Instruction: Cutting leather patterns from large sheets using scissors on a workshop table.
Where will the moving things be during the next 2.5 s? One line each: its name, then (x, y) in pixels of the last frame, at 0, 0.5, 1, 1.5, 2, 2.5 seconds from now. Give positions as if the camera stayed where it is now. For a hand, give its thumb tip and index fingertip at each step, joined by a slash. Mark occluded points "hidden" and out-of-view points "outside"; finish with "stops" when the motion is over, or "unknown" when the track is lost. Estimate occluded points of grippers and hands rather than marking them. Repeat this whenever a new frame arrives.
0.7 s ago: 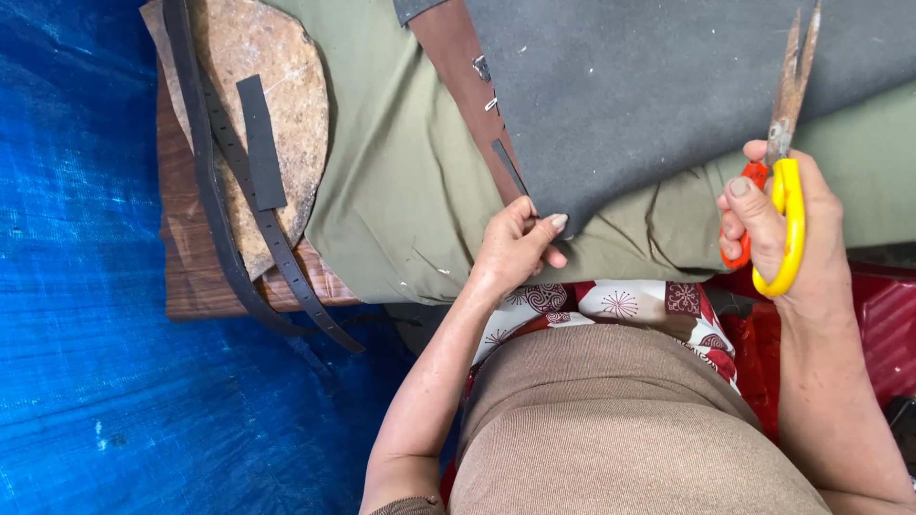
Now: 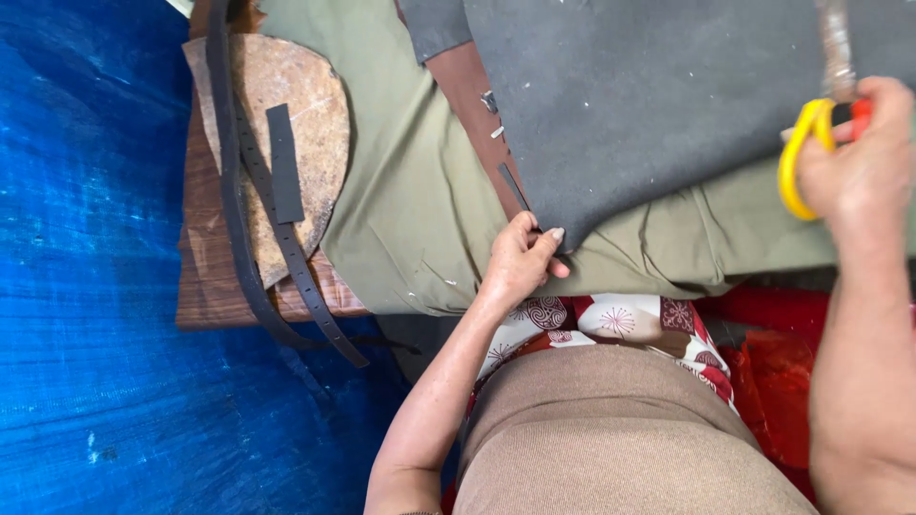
scissors with yellow and red handles: (837, 107) (847, 96) (839, 134) stops
large dark gray leather sheet: (666, 79) (658, 39) stops
left hand: (558, 232)/(551, 237) (543, 240)/(529, 247) outside outside outside (420, 126)/(412, 126)
right hand: (794, 135)/(855, 87) (840, 85)/(841, 76) (563, 175)/(569, 106) (554, 181)/(558, 110) (553, 173)/(558, 104) (559, 158)/(560, 109)

